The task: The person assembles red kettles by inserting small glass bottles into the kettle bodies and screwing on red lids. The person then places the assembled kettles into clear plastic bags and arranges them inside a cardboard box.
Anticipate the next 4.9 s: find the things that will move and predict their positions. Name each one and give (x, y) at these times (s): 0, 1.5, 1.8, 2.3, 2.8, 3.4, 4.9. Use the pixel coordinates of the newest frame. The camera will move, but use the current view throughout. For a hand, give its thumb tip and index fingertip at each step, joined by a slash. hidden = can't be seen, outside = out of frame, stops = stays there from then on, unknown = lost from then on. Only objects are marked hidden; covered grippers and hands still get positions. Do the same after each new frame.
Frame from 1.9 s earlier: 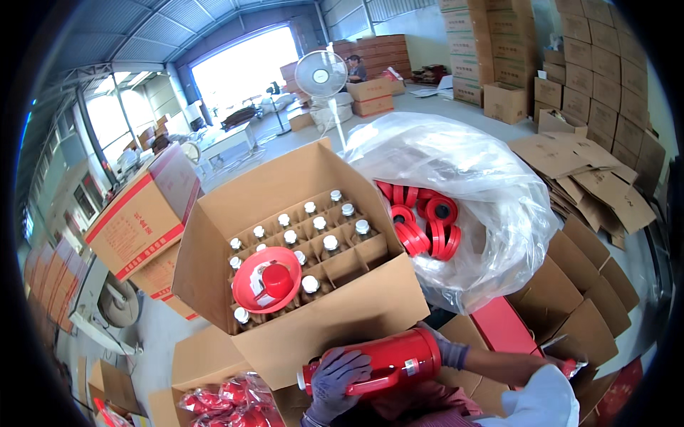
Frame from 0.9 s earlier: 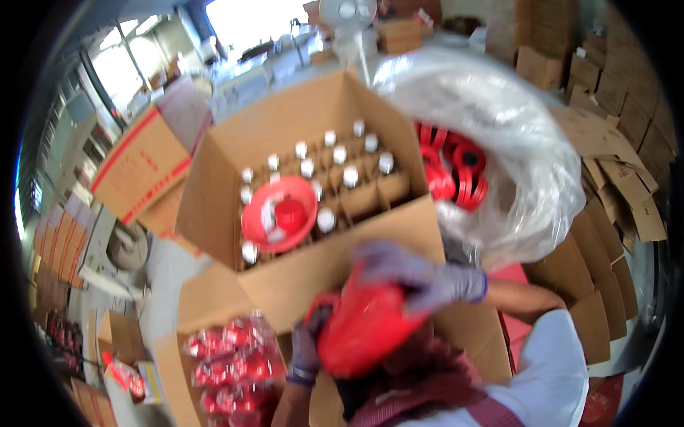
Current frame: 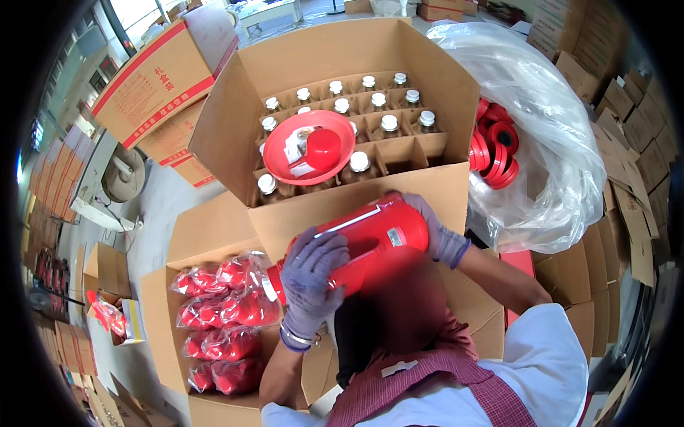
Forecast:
red kettle body with handle: (358, 248) (302, 192) (291, 195) (327, 304) (333, 299) (368, 301) (392, 292)
red cup-shaped cap: (323, 148) (373, 241) (358, 241) hidden hidden hidden hidden
round red screw lid with black centre: (411, 221) hidden hidden (326, 265) (362, 275) (391, 249) (387, 242)
small red-handled tool: (302, 163) hidden hidden hidden (389, 285) (392, 224) hidden
left hand: (341, 270)/(340, 255) (299, 241)/(305, 214) (291, 248)/(295, 223) (290, 317)/(293, 302) (314, 291)/(320, 283) (324, 310)/(330, 303) (297, 208)/(299, 194)
right hand: (389, 226)/(378, 209) (371, 271)/(387, 215) (365, 264)/(377, 217) (309, 157)/(309, 149) (380, 273)/(374, 273) (391, 244)/(397, 238) (376, 85)/(371, 83)

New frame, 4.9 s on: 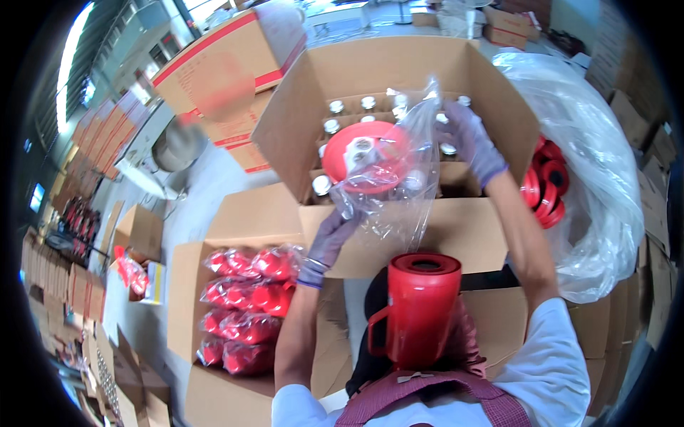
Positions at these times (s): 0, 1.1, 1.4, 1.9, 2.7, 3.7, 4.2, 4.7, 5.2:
red kettle body with handle: (420, 313) (438, 304) (514, 339) (567, 391) (571, 379) (541, 392) (559, 380) hidden hidden
red cup-shaped cap: hidden hidden hidden (566, 390) (581, 378) hidden hidden hidden hidden
red cup-shaped cap: hidden hidden hidden hidden hidden hidden (255, 302) (243, 313) (374, 147)
round red screw lid with black centre: (425, 264) (478, 254) (554, 325) hidden hidden hidden hidden hidden hidden
clear plastic bag: (393, 176) (439, 287) (531, 356) (557, 393) (557, 388) (535, 395) (561, 380) hidden hidden
left hand: (345, 217)/(349, 203) (351, 335)/(348, 321) (426, 312)/(419, 279) (547, 409)/(578, 395) (545, 404)/(570, 385) (492, 284)/(502, 280) (276, 311)/(259, 300) (250, 308)/(237, 308) (282, 312)/(265, 297)
right hand: (438, 109)/(433, 106) (422, 385)/(419, 376) (518, 351)/(530, 341) (576, 389)/(582, 384) (574, 382)/(590, 373) (553, 375)/(569, 368) (567, 343)/(568, 346) (490, 292)/(490, 273) (370, 174)/(372, 159)

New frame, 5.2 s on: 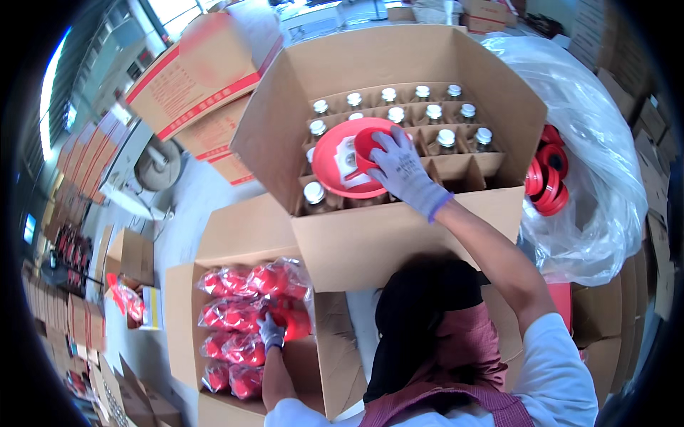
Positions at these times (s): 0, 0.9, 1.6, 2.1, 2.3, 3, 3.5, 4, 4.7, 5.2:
red kettle body with handle: (291, 322) (418, 333) (418, 333) (379, 350) (381, 348) (412, 279) (435, 280) (413, 284) (416, 298) (448, 336)
red cup-shaped cap: (373, 145) (396, 155) stops
silvery glass bottle with white cap: (482, 140) (479, 136) (415, 250) (436, 357) (412, 342) (456, 247) (472, 264) (448, 270) (455, 289) (460, 304)
left hand: (286, 328)/(267, 313) (356, 336)/(366, 340) (391, 227)/(386, 189) (332, 344)/(354, 336) (348, 330)/(367, 322) (386, 290)/(400, 282) (402, 279)/(415, 274) (381, 286)/(392, 278) (405, 271)/(407, 247) (453, 310)/(449, 291)
right hand: (369, 175)/(371, 158) (476, 134)/(486, 114) (471, 308)/(477, 269) (463, 390)/(433, 320) (440, 381)/(412, 329) (460, 279)/(469, 216) (491, 304)/(505, 232) (456, 297)/(454, 227) (463, 356)/(457, 330) (541, 176)/(554, 164)

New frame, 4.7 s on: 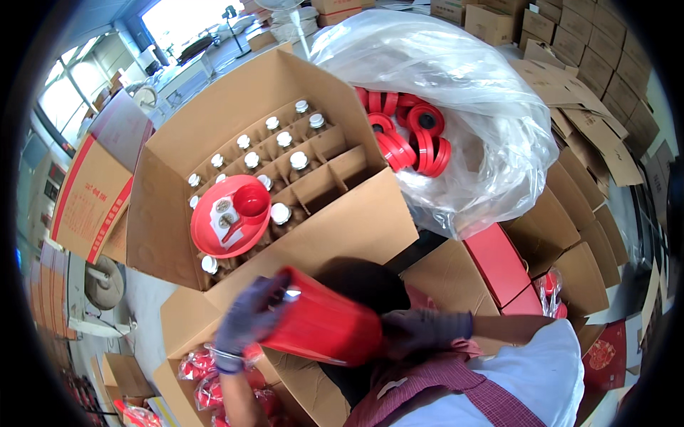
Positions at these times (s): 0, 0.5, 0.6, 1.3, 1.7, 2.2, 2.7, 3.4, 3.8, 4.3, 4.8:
red kettle body with handle: (318, 320) (364, 343) (366, 339) (335, 371) (335, 371) (335, 371) (335, 371) (346, 353) (373, 348) (392, 340) (375, 317)
round red screw lid with black centre: (425, 120) (423, 120) (424, 124) (291, 244) (283, 249) (294, 273) (348, 286) (332, 322) (391, 314) (449, 311) (427, 281)
silvery glass bottle with white cap: (342, 302) (352, 314) (355, 312) (337, 330) (337, 330) (337, 330) hidden hidden hidden hidden hidden
left hand: (292, 304)/(287, 281) (356, 318)/(347, 301) (357, 314)/(350, 297) (284, 265)/(286, 246) (302, 279)/(278, 246) (248, 271)/(281, 249) (353, 328)/(371, 301) (339, 351)/(334, 314) (351, 326)/(342, 311) (364, 351)/(362, 337) (333, 315)/(322, 300)
right hand: (396, 351)/(379, 330) (419, 140)/(429, 121) (436, 124)/(443, 105) (323, 266)/(303, 236) (305, 261)/(286, 247) (308, 288)/(278, 285) (320, 276)/(296, 258) (336, 289)/(322, 297) (411, 346)/(388, 317) (432, 282)/(415, 285) (409, 254)/(398, 238)

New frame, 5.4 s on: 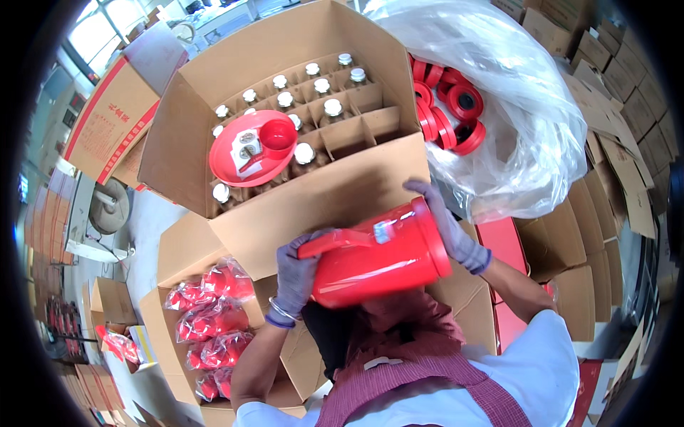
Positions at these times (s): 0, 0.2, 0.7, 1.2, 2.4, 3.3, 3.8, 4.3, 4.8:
red kettle body with handle: (372, 256) (374, 258) (352, 256) (357, 244) (207, 218) (301, 190) (266, 217) (227, 227) (205, 240)
red cup-shaped cap: (278, 137) (278, 137) (278, 137) (278, 137) (285, 133) (377, 248) (355, 236) (330, 248) (314, 235)
round red screw lid with black centre: (432, 237) (428, 232) (400, 212) (412, 210) (168, 175) (261, 139) hidden hidden hidden
left hand: (325, 253)/(328, 239) (319, 254)/(324, 243) (306, 245)/(314, 237) (312, 245)/(314, 234) (203, 267)/(206, 244) (302, 240)/(299, 219) (283, 263)/(289, 235) (254, 276)/(254, 249) (243, 284)/(246, 252)
right hand: (421, 202)/(409, 187) (425, 237)/(404, 193) (406, 249)/(376, 206) (401, 207)/(388, 170) (282, 147)/(270, 109) (370, 230)/(388, 187) (353, 266)/(359, 220) (324, 266)/(314, 243) (306, 217)/(296, 230)

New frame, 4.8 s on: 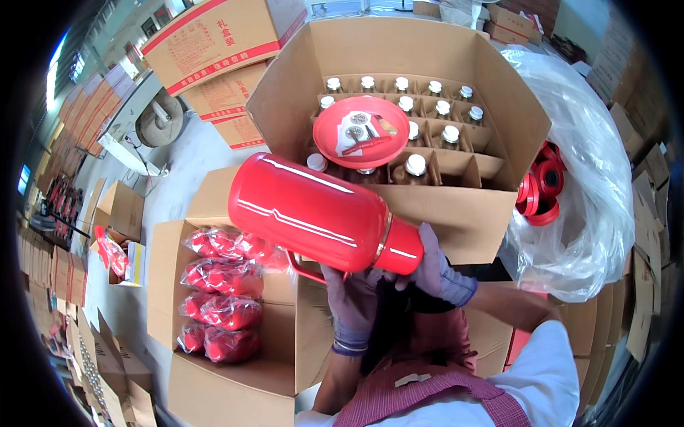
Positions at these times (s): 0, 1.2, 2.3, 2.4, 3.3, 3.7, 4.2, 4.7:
red kettle body with handle: (310, 211) (357, 296) (437, 308) (441, 307) (413, 305) (402, 308) stops
round red screw lid with black centre: hidden (376, 269) (472, 265) (478, 268) (435, 265) (416, 268) stops
small red-handled tool: (361, 145) (383, 134) (382, 140) (375, 137) (363, 147) stops
clear plastic bag: hidden (282, 249) (282, 249) (282, 249) (265, 230) (349, 141) (455, 178) (445, 190)
left hand: (328, 271)/(338, 239) (308, 289)/(316, 287) (388, 340)/(390, 326) (389, 346)/(392, 329) (237, 214)/(242, 221) (312, 100)/(347, 86) (440, 202)/(439, 196) (399, 225)/(405, 220)
right hand: (414, 230)/(391, 236) (374, 142)/(374, 139) (395, 138)/(387, 127) (387, 136)/(379, 125) (437, 243)/(434, 245) (395, 134)/(381, 131) (459, 238)/(492, 210) (490, 236)/(495, 228)

